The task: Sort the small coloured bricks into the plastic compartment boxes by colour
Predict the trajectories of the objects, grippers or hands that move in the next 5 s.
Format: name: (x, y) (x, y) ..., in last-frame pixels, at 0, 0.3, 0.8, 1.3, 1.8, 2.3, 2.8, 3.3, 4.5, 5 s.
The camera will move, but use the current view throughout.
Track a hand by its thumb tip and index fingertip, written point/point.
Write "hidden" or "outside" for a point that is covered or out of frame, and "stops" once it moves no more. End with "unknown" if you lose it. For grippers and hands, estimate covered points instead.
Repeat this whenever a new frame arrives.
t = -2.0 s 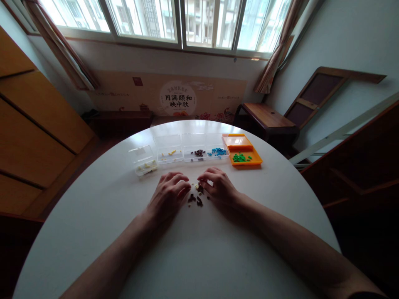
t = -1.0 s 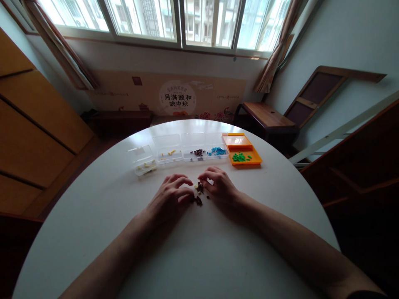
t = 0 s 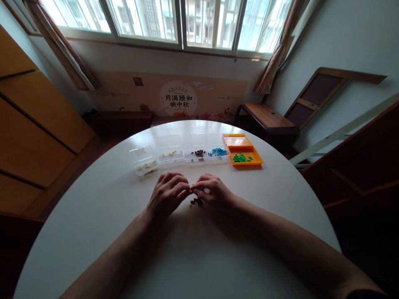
small brown brick: (190, 190) (190, 191) (197, 171) (202, 154) hidden hidden hidden hidden hidden hidden
small brown brick: hidden hidden hidden hidden hidden (193, 194) (190, 188) (190, 189) (199, 151) hidden
left hand: (191, 190)/(188, 192) (191, 189)/(188, 193) (189, 191)/(188, 193) (188, 192)/(189, 190) (190, 193)/(203, 187) (191, 192)/(193, 193) (190, 188)/(191, 188) (191, 189)/(188, 192) (188, 192)/(182, 195) (187, 195)/(198, 194)
right hand: (194, 192)/(190, 193) (193, 192)/(190, 193) (198, 171)/(195, 171) (203, 156)/(199, 151) (207, 170)/(202, 167) (207, 173)/(203, 171) (201, 180)/(197, 180) (194, 189)/(188, 189) (200, 151)/(198, 148) (208, 166)/(204, 165)

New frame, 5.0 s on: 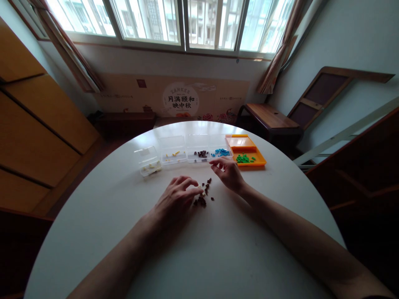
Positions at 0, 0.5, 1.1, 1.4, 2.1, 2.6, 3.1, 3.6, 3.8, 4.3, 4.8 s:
small brown brick: hidden (198, 196) (197, 189) (204, 161) hidden hidden hidden hidden hidden hidden hidden
small brown brick: hidden hidden hidden hidden hidden hidden hidden (202, 187) (202, 187) (201, 182) (204, 151)
left hand: (193, 194)/(204, 193) (198, 193)/(198, 194) (195, 187)/(192, 190) (195, 190)/(192, 193) (189, 198)/(197, 196) (196, 200)/(198, 201) (197, 195)/(200, 197) (192, 185)/(193, 188) (192, 186)/(193, 189) (190, 187)/(191, 190) (186, 188)/(190, 190)
right hand: (213, 166)/(209, 165) (208, 180)/(204, 180) (200, 189)/(199, 190) (206, 163)/(204, 163) (214, 167)/(211, 167) (211, 173)/(208, 173) (210, 175)/(207, 175) (205, 189)/(201, 189) (205, 189)/(202, 189) (202, 182)/(200, 184) (205, 149)/(203, 147)

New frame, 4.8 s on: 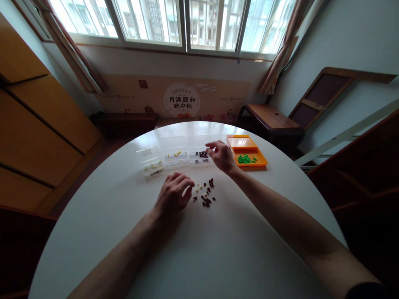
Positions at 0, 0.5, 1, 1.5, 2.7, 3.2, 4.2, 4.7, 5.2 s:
small brown brick: (195, 199) (196, 198) (198, 189) (198, 189) (210, 155) hidden hidden hidden hidden
small brown brick: hidden hidden hidden hidden (204, 197) (205, 198) (202, 189) (202, 191) (207, 162)
left hand: (189, 187)/(193, 190) (195, 199)/(196, 199) (198, 189)/(197, 191) (199, 187)/(196, 190) (198, 191)/(198, 191) (202, 197)/(205, 198) (200, 189)/(199, 190) (201, 190)/(196, 192) (202, 194)/(196, 194)
right hand: (208, 149)/(206, 147) (214, 171)/(211, 171) (206, 183)/(203, 183) (201, 189)/(201, 189) (213, 155)/(211, 155) (215, 172)/(213, 172) (204, 191)/(201, 192) (204, 191)/(202, 192) (210, 163)/(207, 164)

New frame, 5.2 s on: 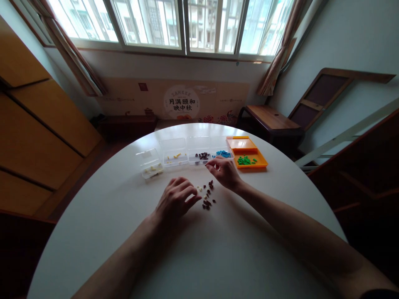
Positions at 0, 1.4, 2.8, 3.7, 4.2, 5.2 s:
small brown brick: hidden (199, 198) (200, 189) (207, 154) hidden hidden
small brown brick: hidden hidden (199, 201) (199, 201) (201, 200) (198, 192)
left hand: (201, 197)/(194, 198) (193, 196)/(201, 195) (197, 191)/(194, 194) (193, 195)/(196, 198) (198, 199)/(201, 201) (198, 191)/(196, 193)
right hand: (208, 166)/(206, 167) (214, 177)/(211, 177) (204, 188)/(203, 190) (209, 154)/(206, 152) (212, 179)/(208, 178) (203, 193)/(198, 194)

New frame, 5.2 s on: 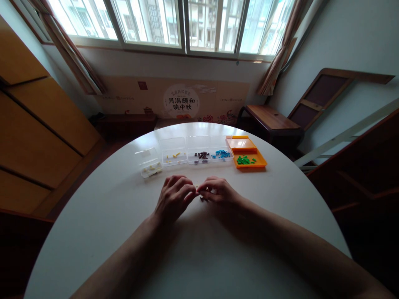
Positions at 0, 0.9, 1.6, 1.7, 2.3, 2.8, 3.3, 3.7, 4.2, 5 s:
small brown brick: (197, 192) (204, 155) hidden hidden hidden hidden hidden hidden hidden hidden
small brown brick: hidden (200, 200) (202, 200) (202, 199) (201, 193) (199, 188) (199, 188) (202, 177) (206, 154) hidden
left hand: (196, 191)/(194, 193) (195, 194)/(195, 194) (198, 200)/(201, 202) (199, 200)/(201, 201) (199, 194)/(200, 195) (196, 189)/(197, 190) (196, 189)/(195, 191) (196, 189)/(194, 192) (195, 191)/(194, 194) (202, 201)/(206, 201)
right hand: (201, 193)/(197, 194) (205, 154)/(204, 154) (212, 171)/(210, 170) (211, 174)/(209, 172) (206, 184)/(202, 183) (200, 188)/(200, 189) (200, 188)/(200, 190) (205, 177)/(202, 179) (208, 154)/(206, 151) (212, 179)/(208, 179)

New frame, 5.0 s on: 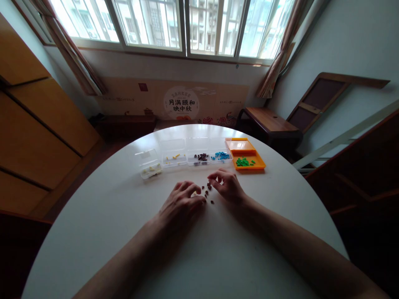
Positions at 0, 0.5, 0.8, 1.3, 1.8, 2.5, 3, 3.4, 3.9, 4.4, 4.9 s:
small brown brick: (204, 201) (203, 199) (202, 199) (201, 193) (200, 192) (205, 166) hidden hidden hidden hidden hidden
small brown brick: (212, 203) (212, 203) (212, 203) (212, 203) (212, 203) (212, 203) (212, 202) (206, 196) (203, 197) (199, 190) (198, 190)
left hand: (201, 202)/(206, 202) (200, 201)/(201, 203) (200, 200)/(201, 201) (198, 195)/(198, 197) (199, 194)/(197, 197) (198, 194)/(191, 199) (203, 204)/(213, 198) (203, 205)/(206, 205) (201, 198)/(202, 200) (196, 190)/(198, 192) (197, 189)/(195, 193)
right hand: (211, 180)/(208, 181) (208, 186)/(205, 188) (207, 185)/(205, 188) (205, 189)/(204, 191) (202, 195)/(201, 197) (207, 167)/(205, 169) (210, 163)/(208, 162) (210, 176)/(207, 175) (206, 182)/(203, 184) (200, 192)/(198, 195) (201, 192)/(198, 194)

